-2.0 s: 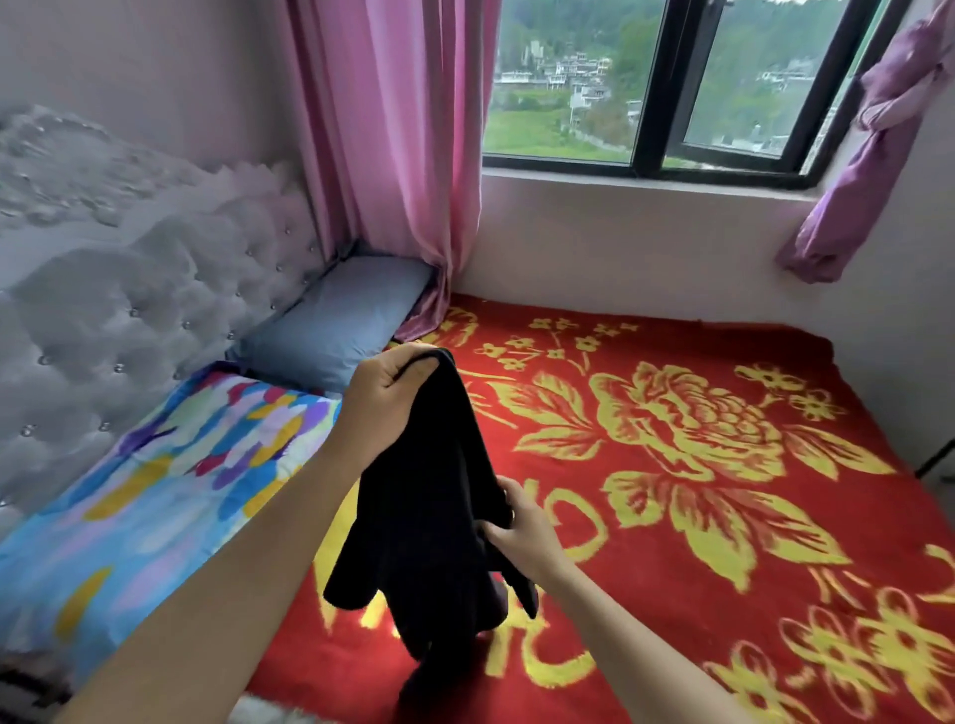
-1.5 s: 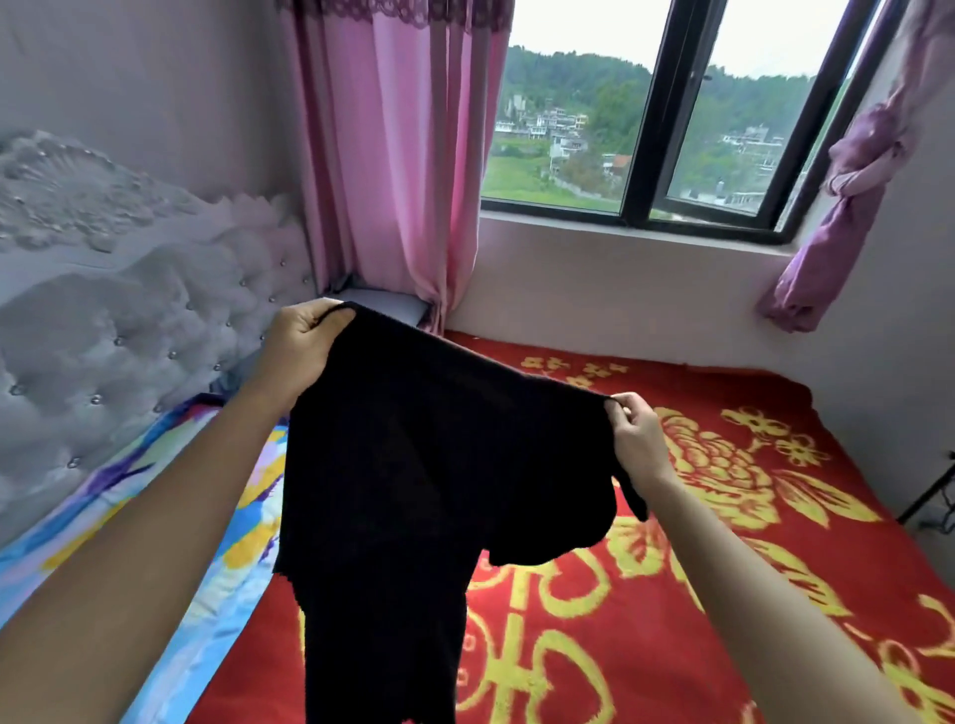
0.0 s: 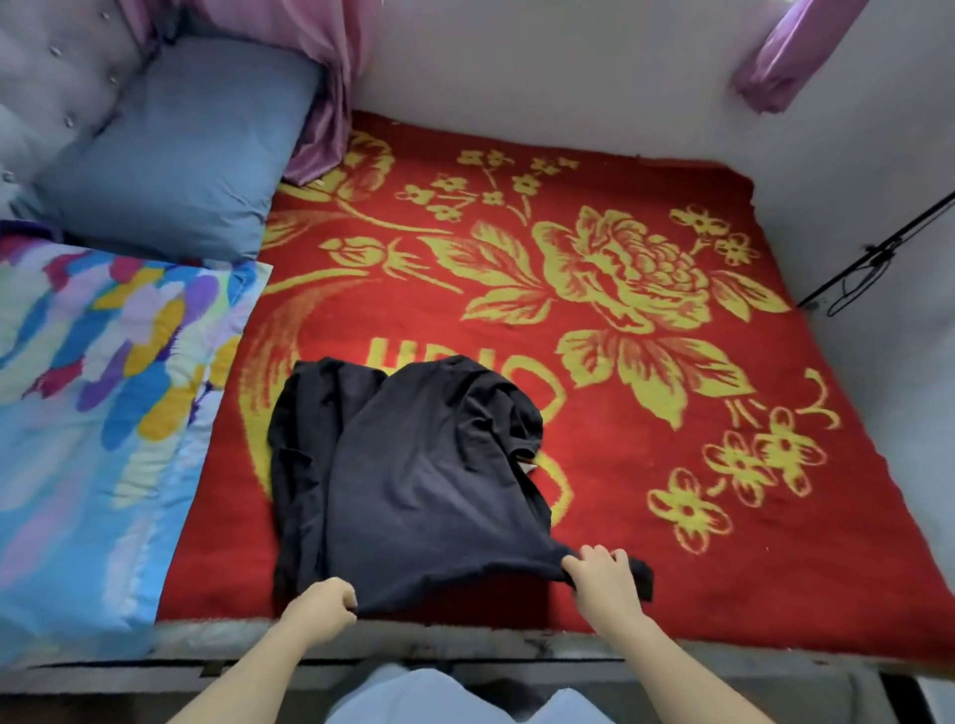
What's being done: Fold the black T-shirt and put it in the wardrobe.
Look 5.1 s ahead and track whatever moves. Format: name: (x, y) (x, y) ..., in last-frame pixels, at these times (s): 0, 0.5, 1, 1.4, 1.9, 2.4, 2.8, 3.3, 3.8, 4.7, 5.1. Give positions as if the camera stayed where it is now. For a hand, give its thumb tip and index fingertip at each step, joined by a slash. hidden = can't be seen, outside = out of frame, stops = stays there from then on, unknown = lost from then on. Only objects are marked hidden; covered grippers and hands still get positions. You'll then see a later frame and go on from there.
black T-shirt: (418, 485) (442, 474) (446, 475) (444, 463) (532, 427) (733, 452) (819, 503) (605, 437) (478, 361) (403, 334) (467, 350)
left hand: (348, 618)/(355, 617) (445, 562)/(444, 571) (405, 505)/(412, 512) (422, 486)/(429, 492) (498, 431)/(503, 411) (750, 319)/(810, 289) (856, 280)/(820, 267) (629, 225)/(656, 225) (492, 34)/(533, 0) (394, 51)/(441, 23) (274, 108)/(315, 113)
right hand: (597, 651)/(583, 613) (587, 642)/(587, 633) (567, 537)/(572, 530) (535, 522)/(541, 537) (633, 432)/(626, 435) (821, 271)/(823, 252) (814, 216)/(844, 207) (691, 319)/(686, 282) (526, 383)/(540, 386) (447, 320)/(449, 312) (592, 256)/(594, 259)

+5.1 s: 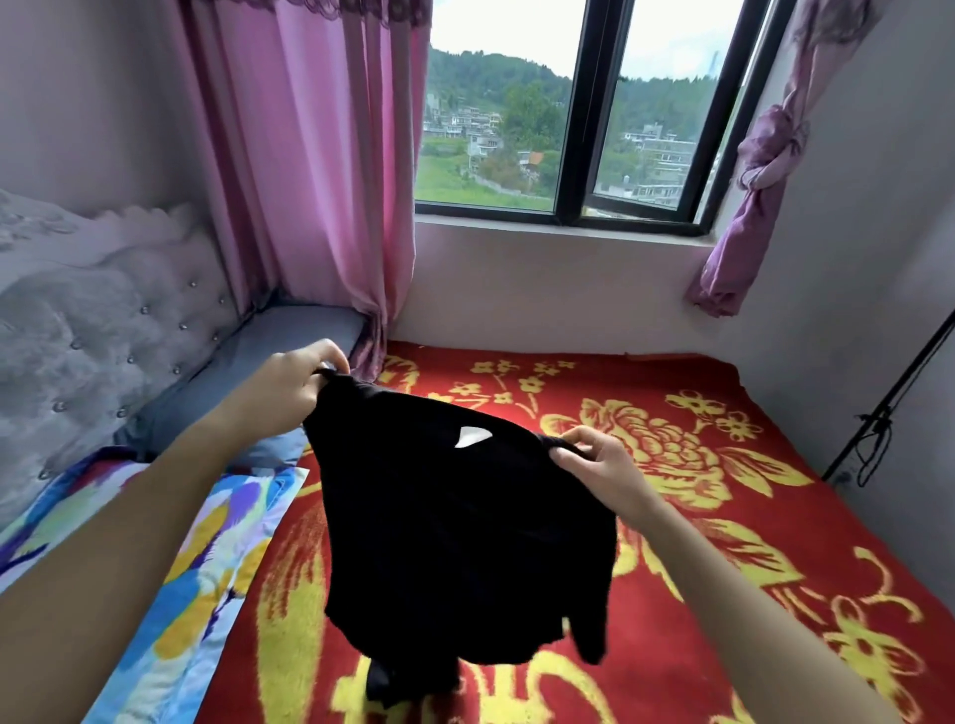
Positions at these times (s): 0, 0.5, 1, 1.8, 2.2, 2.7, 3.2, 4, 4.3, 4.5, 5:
black T-shirt: (455, 537) (446, 533) (436, 541) (484, 705) outside outside (488, 633) (480, 645) stops
left hand: (319, 375)/(344, 377) (323, 370)/(357, 374) (311, 368)/(323, 365) (147, 396)/(162, 378) outside/(42, 706) (313, 701)/outside (421, 412)/(406, 420) outside outside outside outside
right hand: (547, 450)/(549, 453) (604, 485)/(585, 470) (625, 452)/(606, 459) outside outside outside (641, 469)/(656, 495) outside outside outside outside

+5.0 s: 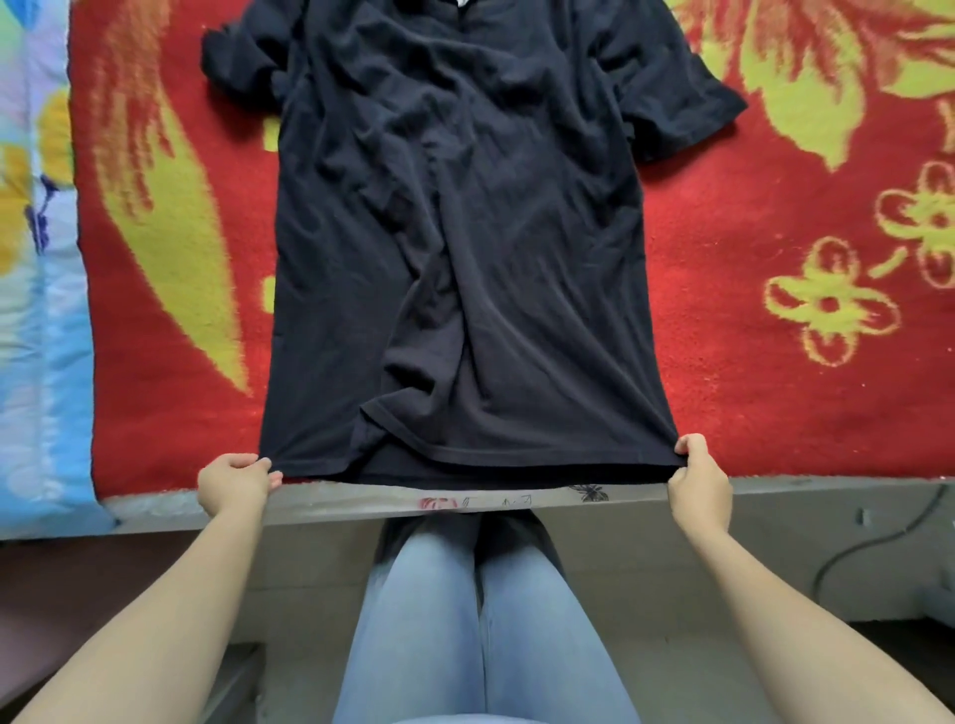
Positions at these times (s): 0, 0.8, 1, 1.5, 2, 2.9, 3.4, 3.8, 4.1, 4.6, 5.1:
black T-shirt: (463, 231) (458, 301) (458, 285) (458, 285) (458, 285) (470, 272) (466, 294) (466, 294) (481, 283) (471, 269) (471, 264)
left hand: (261, 471)/(257, 462) (220, 594)/(225, 583) (240, 542)/(230, 523) (323, 350)/(306, 320) (422, 228)/(406, 191) (488, 200)/(470, 163) (335, 182)/(292, 150) (243, 165)/(165, 157) (238, 123)/(232, 118) (76, 122)/(95, 134) (172, 161)/(173, 141)
right hand: (701, 480)/(681, 450) (709, 562)/(686, 555) (650, 522)/(658, 515) (635, 362)/(641, 348) (699, 194)/(712, 209) (750, 129)/(775, 125) (597, 196)/(598, 146) (464, 222)/(463, 173) stops

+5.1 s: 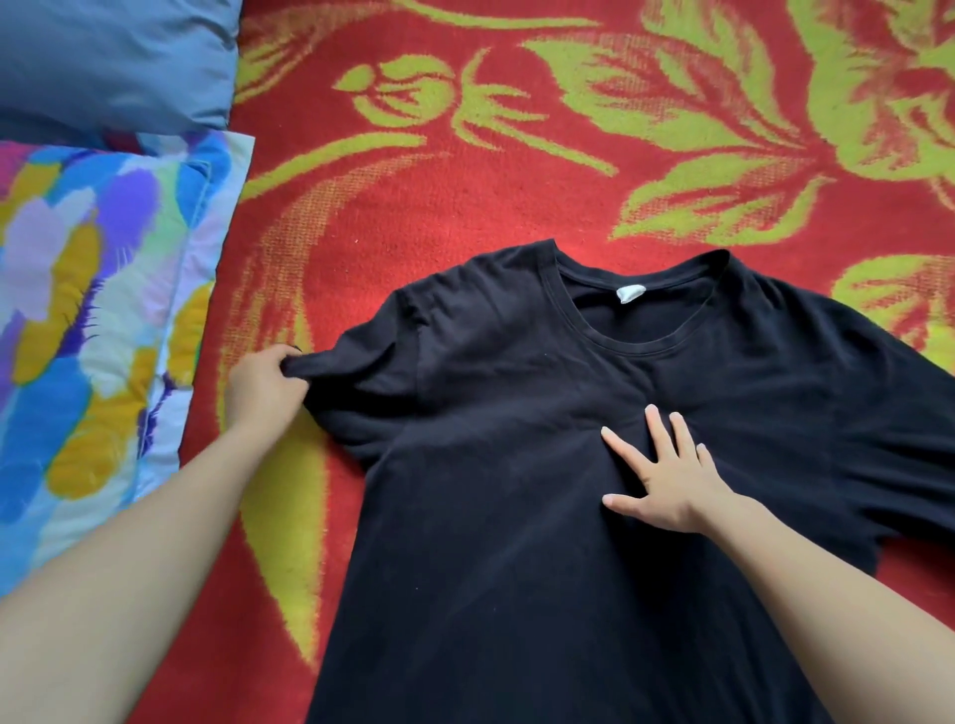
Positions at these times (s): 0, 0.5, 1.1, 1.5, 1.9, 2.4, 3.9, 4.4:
black T-shirt: (597, 530) (600, 526) (594, 528) (595, 533) (594, 540) (613, 544) (631, 589) (596, 570)
left hand: (294, 381)/(300, 354) (249, 324)/(253, 344) (250, 483)/(245, 436) (299, 410)/(284, 431) (259, 316)/(264, 347) (508, 504)/(491, 429) (605, 606)/(601, 524) (607, 620)/(601, 532)
right hand: (599, 496)/(604, 424) (601, 497)/(606, 423) (600, 498)/(605, 423) (599, 498)/(606, 423) (598, 499)/(606, 422) (594, 496)/(602, 421) (839, 463)/(841, 449) (743, 565)/(744, 506)

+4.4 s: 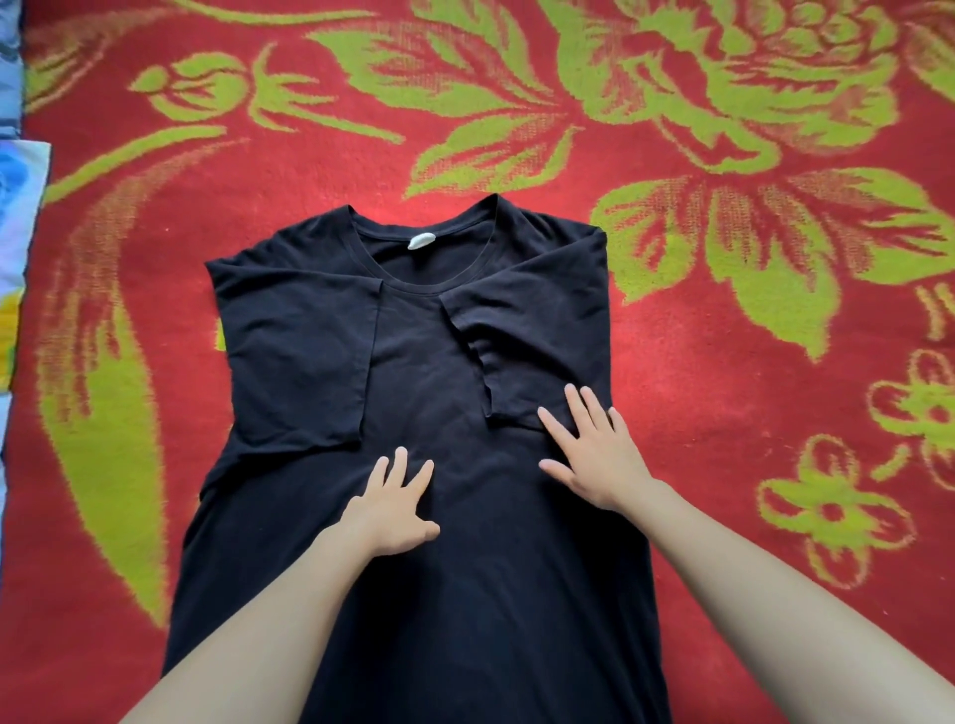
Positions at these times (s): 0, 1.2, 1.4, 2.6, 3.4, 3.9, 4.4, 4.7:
black T-shirt: (425, 485) (425, 401) (426, 405) (417, 531) (419, 514) (417, 503) (408, 585) (424, 613)
left hand: (433, 523)/(432, 454) (256, 250)/(255, 251) (245, 241)/(246, 242) (285, 501)/(305, 441) (252, 391)/(236, 315) (219, 347)/(215, 334) (158, 486)/(152, 482) (165, 639)/(186, 606)
right hand: (542, 453)/(546, 407) (566, 268)/(553, 208) (560, 272)/(554, 222) (589, 452)/(589, 435) (591, 370)/(582, 313) (599, 337)/(606, 330) (651, 461)/(644, 455) (659, 670)/(655, 624)

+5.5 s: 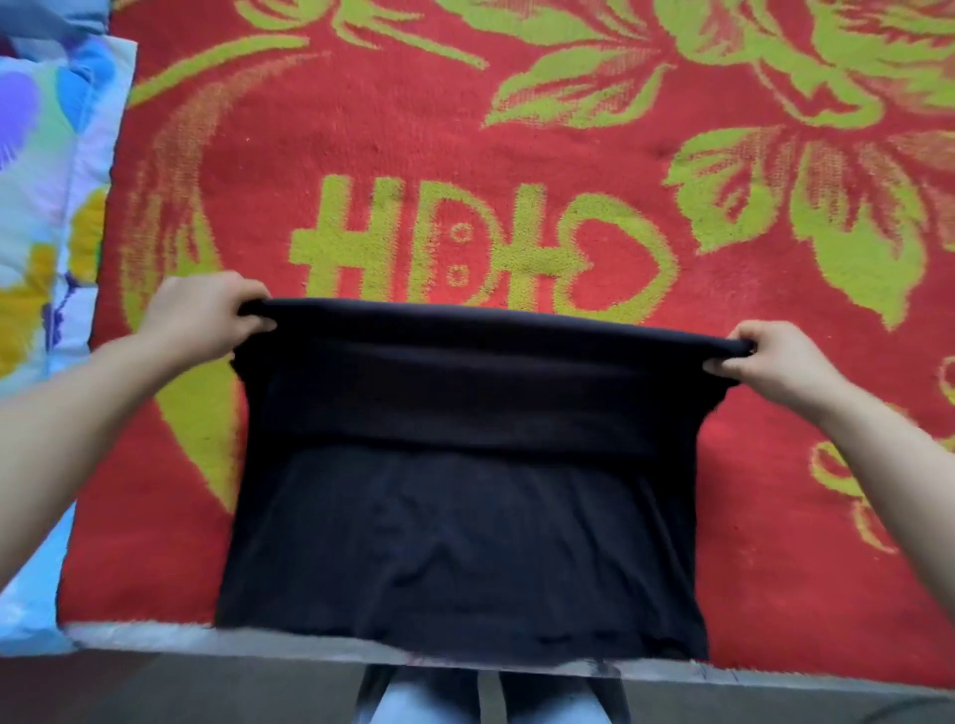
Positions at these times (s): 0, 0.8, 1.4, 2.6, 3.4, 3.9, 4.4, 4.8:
black T-shirt: (470, 470) (467, 523) (463, 520) (370, 487) (370, 477) (368, 491) outside outside
left hand: (266, 311)/(263, 297) (188, 564)/(217, 551) (265, 492)/(236, 459) (355, 638)/(367, 635) (311, 612)/(322, 524) (250, 597)/(282, 549) outside outside
right hand: (707, 366)/(726, 363) (714, 616)/(702, 621) (704, 538)/(719, 511) (223, 565)/(264, 488) (436, 573)/(391, 542) (457, 578)/(411, 567) outside unknown

